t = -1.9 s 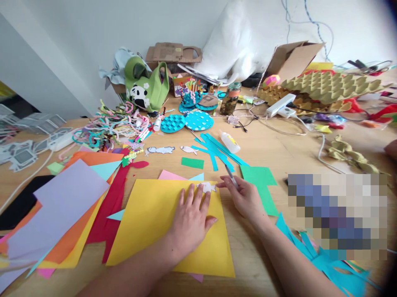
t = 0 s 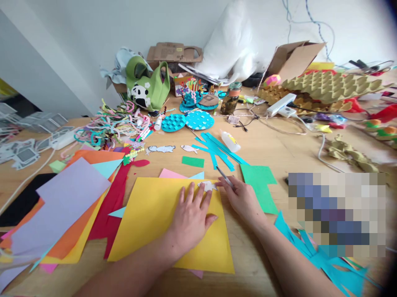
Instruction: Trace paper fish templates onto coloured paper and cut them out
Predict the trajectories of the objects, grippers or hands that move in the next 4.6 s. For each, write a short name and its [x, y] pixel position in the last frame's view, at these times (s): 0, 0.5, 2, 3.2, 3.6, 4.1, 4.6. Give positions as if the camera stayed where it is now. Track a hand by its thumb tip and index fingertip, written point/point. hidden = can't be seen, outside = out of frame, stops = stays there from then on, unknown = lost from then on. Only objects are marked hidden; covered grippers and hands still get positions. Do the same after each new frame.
pen with black tip: [225, 177] [233, 174] [225, 177] [230, 175] [231, 175] [226, 169] [245, 159]
right hand: [222, 180]/[217, 183] [227, 176]/[221, 179] [222, 181]/[217, 184] [225, 177]/[220, 180] [225, 176]/[222, 182] [230, 177]/[223, 175] [252, 181]/[230, 162]

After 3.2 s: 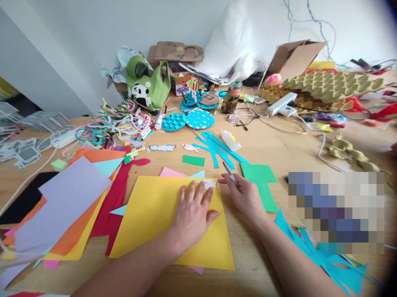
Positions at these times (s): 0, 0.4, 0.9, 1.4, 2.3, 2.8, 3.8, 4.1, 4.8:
pen with black tip: [230, 173] [232, 173] [226, 167] [245, 157] [212, 165] [209, 167] [211, 166] [214, 166] [217, 165]
right hand: [226, 175]/[221, 179] [226, 175]/[222, 181] [231, 175]/[224, 174] [252, 179]/[231, 160] [208, 165]/[208, 172] [206, 167]/[206, 172] [208, 166]/[209, 171] [207, 169]/[209, 172] [212, 167]/[213, 173]

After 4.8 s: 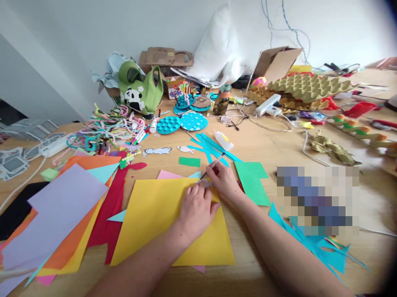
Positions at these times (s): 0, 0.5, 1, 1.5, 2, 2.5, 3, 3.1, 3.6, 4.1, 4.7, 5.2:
pen with black tip: [213, 165] [215, 165] [216, 166] [220, 168] [221, 168] [223, 170] [223, 170] [224, 170] [227, 169] stops
right hand: [208, 167]/[209, 172] [211, 166]/[213, 171] [211, 170]/[211, 172] [214, 171]/[214, 174] [214, 171]/[215, 174] [217, 172]/[217, 176] [216, 175]/[217, 178] [216, 175]/[217, 178] [220, 174]/[221, 178] stops

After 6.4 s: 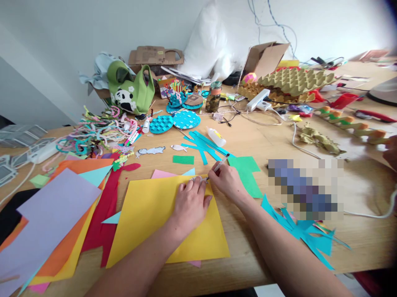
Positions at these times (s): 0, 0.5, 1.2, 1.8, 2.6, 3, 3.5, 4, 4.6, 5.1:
pen with black tip: [218, 166] [216, 167] [222, 171] [222, 172] [222, 168] [201, 160] [198, 165] [197, 165] stops
left hand: [209, 196]/[207, 182] [209, 196]/[207, 183] [209, 196]/[208, 183] [209, 195]/[208, 183] [210, 197]/[206, 182] [212, 198]/[202, 186] [213, 200]/[202, 186] [214, 200]/[202, 188] [213, 200]/[203, 193] [212, 201]/[202, 196]
right hand: [213, 172]/[213, 175] [212, 173]/[213, 176] [214, 175]/[215, 179] [215, 177]/[217, 181] [210, 172]/[212, 175] [195, 166]/[196, 170] [192, 168]/[195, 173] [192, 170]/[193, 173] [190, 171]/[193, 176] [189, 171]/[193, 178]

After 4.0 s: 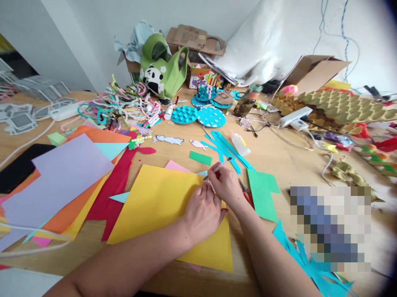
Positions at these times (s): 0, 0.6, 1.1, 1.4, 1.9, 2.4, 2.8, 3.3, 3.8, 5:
pen with black tip: [217, 168] [216, 169] [215, 170] [215, 171] [215, 171] [221, 169] [233, 177] [266, 193] [230, 203] [218, 200]
left hand: [225, 209]/[215, 192] [226, 209]/[215, 198] [224, 209]/[213, 200] [224, 209]/[213, 200] [224, 209]/[214, 200] [224, 209]/[214, 197] [222, 209]/[212, 196] [212, 197]/[214, 187] [212, 191]/[214, 177] unknown
right hand: [211, 172]/[210, 175] [209, 172]/[210, 178] [208, 172]/[209, 180] [208, 173]/[210, 180] [208, 173]/[210, 181] [211, 171]/[212, 176] [226, 171]/[219, 167] [254, 184]/[241, 181] [221, 199]/[219, 201] [214, 198]/[207, 197]

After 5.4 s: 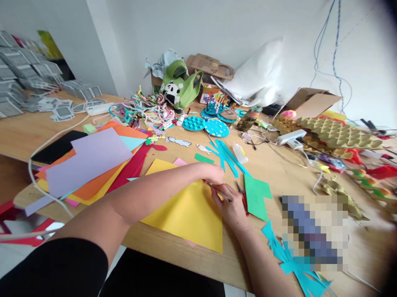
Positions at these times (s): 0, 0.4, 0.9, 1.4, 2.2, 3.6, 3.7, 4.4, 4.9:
pen with black tip: [217, 191] [221, 192] [229, 193] [231, 190] [234, 187] [236, 185] stops
left hand: [214, 187]/[216, 182] [215, 187]/[216, 179] [218, 186]/[215, 183] [210, 186]/[211, 188] [210, 189]/[209, 189] [209, 189]/[209, 191] [209, 189]/[208, 191] [211, 188]/[210, 188] [210, 188]/[211, 188]
right hand: [215, 190]/[210, 190] [218, 191]/[215, 192] [220, 191]/[218, 192] [224, 190]/[221, 190] [227, 187]/[224, 190] [230, 186]/[228, 189] stops

